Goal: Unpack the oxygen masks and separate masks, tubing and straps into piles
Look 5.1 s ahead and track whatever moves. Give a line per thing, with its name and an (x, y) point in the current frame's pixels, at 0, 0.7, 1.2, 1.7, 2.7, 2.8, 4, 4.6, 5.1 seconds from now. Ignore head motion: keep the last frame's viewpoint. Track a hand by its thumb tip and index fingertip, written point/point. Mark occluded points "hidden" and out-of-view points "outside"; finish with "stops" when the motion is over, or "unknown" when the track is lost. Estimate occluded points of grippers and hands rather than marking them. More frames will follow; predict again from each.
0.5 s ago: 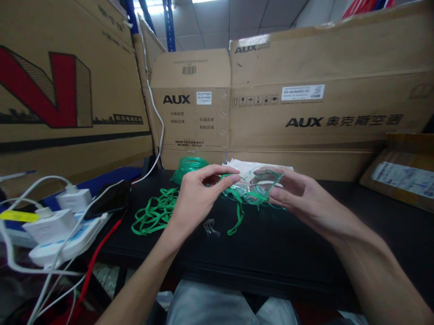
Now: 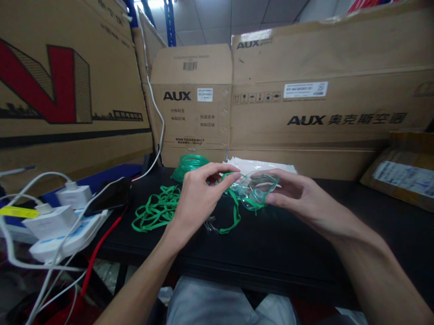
clear oxygen mask with green strap: (256, 190) (254, 190) (257, 197) (258, 195) (243, 189) (243, 189) (253, 183) (258, 180) (262, 175)
left hand: (239, 176)/(239, 175) (247, 183)/(248, 176) (250, 188)/(252, 180) (259, 193)/(261, 180) (255, 190)/(250, 180) (253, 189)/(248, 178) (253, 176)/(244, 178) (239, 174)/(242, 176) (257, 183)/(260, 183)
right hand: (261, 198)/(249, 177) (253, 203)/(255, 180) (262, 184)/(253, 184) (260, 186)/(261, 188) (277, 175)/(280, 179) (282, 172)/(285, 177) (249, 186)/(247, 176) (254, 188)/(253, 169) (255, 185)/(252, 166)

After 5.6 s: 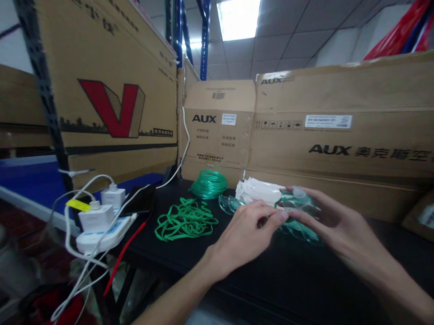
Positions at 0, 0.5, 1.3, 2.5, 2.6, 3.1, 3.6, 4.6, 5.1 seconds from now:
clear oxygen mask with green strap: (296, 204) (309, 220) (311, 230) (311, 230) (313, 231) (311, 232) (312, 231) hidden hidden
coiled green oxygen tube: hidden hidden hidden (214, 180) (214, 181) (215, 173) (221, 140) (297, 258) (292, 264)
left hand: (288, 215)/(291, 227) (229, 170)/(227, 172) unknown
right hand: (288, 213)/(286, 192) (301, 227)/(290, 206) (298, 232)/(285, 209) (296, 236)/(283, 210) stops

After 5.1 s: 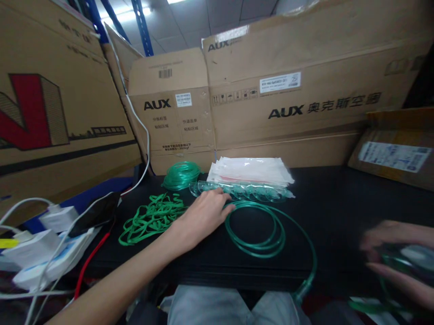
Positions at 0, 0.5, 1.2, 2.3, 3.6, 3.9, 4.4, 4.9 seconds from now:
clear oxygen mask with green strap: hidden hidden (280, 242) (275, 202) (263, 207) (263, 211) stops
coiled green oxygen tube: (256, 228) (256, 230) (258, 237) (248, 229) (244, 230) (244, 231) (243, 237) (244, 237)
left hand: (236, 206)/(232, 203) (231, 209)/(223, 211) (232, 231)/(239, 230) (248, 221)/(247, 223) (243, 204)/(245, 205) (245, 208)/(245, 207) (247, 208)/(246, 208) (247, 208)/(248, 210)

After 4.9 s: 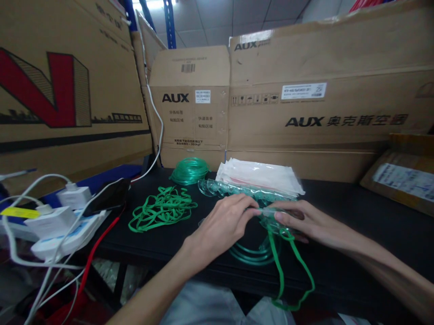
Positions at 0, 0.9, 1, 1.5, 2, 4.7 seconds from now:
clear oxygen mask with green strap: (275, 220) (274, 220) (273, 218) (273, 218) (273, 220) (322, 235)
coiled green oxygen tube: (254, 241) (254, 242) (253, 242) (252, 243) (252, 247) (278, 238)
left hand: (259, 213)/(259, 215) (251, 211)/(257, 221) (251, 211)/(256, 219) (256, 213)/(255, 211) (254, 211)/(256, 212) (311, 285)/(313, 274)
right hand: (270, 217)/(268, 227) (264, 223)/(258, 211) (264, 223)/(257, 210) (264, 217)/(260, 218) (266, 222)/(259, 217) (332, 254)/(309, 234)

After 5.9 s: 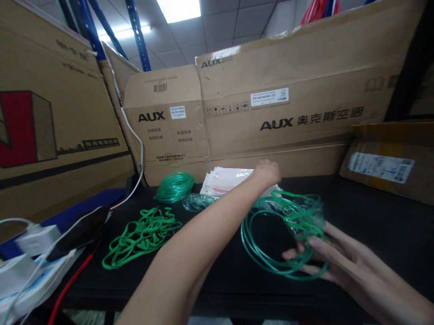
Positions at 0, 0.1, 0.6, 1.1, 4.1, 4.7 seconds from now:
clear oxygen mask with green strap: (305, 219) (306, 219) (321, 188) (299, 181) (263, 239) (262, 237)
coiled green oxygen tube: (279, 240) (279, 238) (286, 207) (277, 199) (305, 300) (300, 304)
white plastic packaging pouch: (239, 181) (236, 180) (237, 184) (234, 187) (217, 209) (216, 211)
left hand: (280, 178)/(274, 173) (274, 177)/(269, 171) (247, 178)/(248, 180) (249, 174)/(250, 179) (274, 252)/(273, 229) (271, 252)/(271, 230)
right hand: (309, 241)/(288, 223) (311, 242)/(290, 219) (320, 207)/(306, 201) (299, 193)/(296, 192) (305, 242)/(309, 255) (279, 254)/(284, 250)

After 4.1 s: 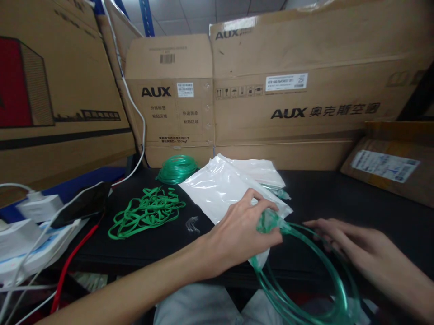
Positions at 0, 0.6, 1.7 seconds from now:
left hand: (280, 234)/(280, 213) (276, 234)/(276, 214) (270, 221)/(274, 208)
right hand: (311, 226)/(311, 239) (282, 236)/(286, 233) (282, 229)/(284, 232)

